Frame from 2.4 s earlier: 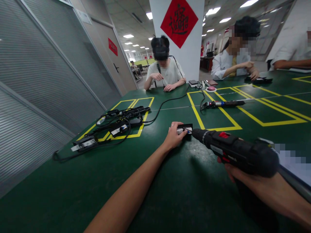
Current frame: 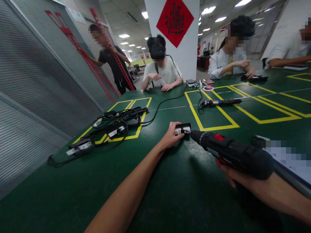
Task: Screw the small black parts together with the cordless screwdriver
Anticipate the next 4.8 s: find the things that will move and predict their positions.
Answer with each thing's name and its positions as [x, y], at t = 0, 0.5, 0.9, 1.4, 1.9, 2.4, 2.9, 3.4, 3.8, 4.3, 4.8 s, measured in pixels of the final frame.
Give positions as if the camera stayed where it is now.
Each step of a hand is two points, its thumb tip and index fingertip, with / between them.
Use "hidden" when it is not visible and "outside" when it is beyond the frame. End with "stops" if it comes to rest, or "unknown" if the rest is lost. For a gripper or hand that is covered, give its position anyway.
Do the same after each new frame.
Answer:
right hand: [222, 166]/[227, 177] [224, 167]/[228, 177] [225, 168]/[234, 182] [224, 165]/[219, 166] [223, 164]/[221, 167] [223, 165]/[221, 167] [222, 165]/[225, 175] [224, 166]/[234, 181] [223, 165]/[219, 166] stops

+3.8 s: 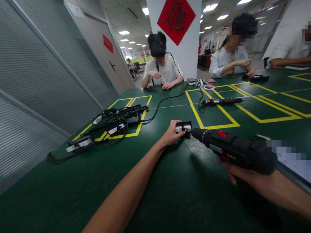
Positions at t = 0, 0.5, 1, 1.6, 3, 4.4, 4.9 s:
right hand: [225, 163]/[220, 164] [226, 161]/[221, 163] [224, 162]/[221, 165] [225, 162]/[219, 163] [226, 167]/[224, 171] [224, 163]/[223, 169] [223, 164]/[228, 175]

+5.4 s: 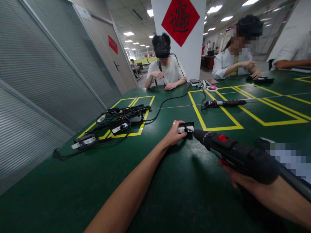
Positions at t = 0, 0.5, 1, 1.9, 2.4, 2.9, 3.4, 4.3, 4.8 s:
black and red cordless screwdriver: [236, 154] [237, 153] [237, 152] [236, 153] [237, 152] [233, 153] [229, 154] [235, 153] [237, 151]
right hand: [226, 168]/[225, 172] [225, 168]/[230, 178] [226, 165]/[226, 171] [227, 166]/[223, 163] [226, 166]/[227, 169] unknown

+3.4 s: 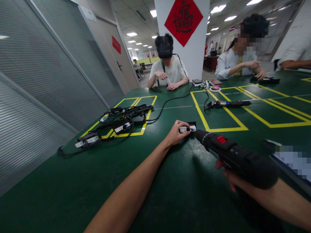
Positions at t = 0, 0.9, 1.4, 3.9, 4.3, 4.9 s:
black and red cordless screwdriver: [235, 156] [242, 156] [244, 154] stops
right hand: [224, 171]/[221, 167] [226, 165]/[228, 171] [230, 167]/[231, 174] [228, 168]/[224, 169] stops

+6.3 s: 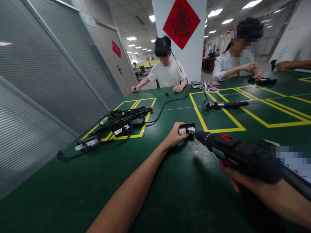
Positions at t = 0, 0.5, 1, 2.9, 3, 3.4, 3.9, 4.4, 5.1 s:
right hand: [225, 166]/[222, 168] [227, 167]/[226, 174] [226, 167]/[222, 169] [225, 166]/[224, 168] unknown

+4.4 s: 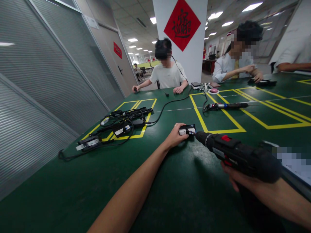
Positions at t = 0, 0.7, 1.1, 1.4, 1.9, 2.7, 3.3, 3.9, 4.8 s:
right hand: [225, 167]/[237, 185] [227, 167]/[228, 177] [226, 169]/[232, 181] [225, 166]/[237, 184] [225, 165]/[231, 179] [226, 166]/[229, 179] [226, 164]/[233, 185] unknown

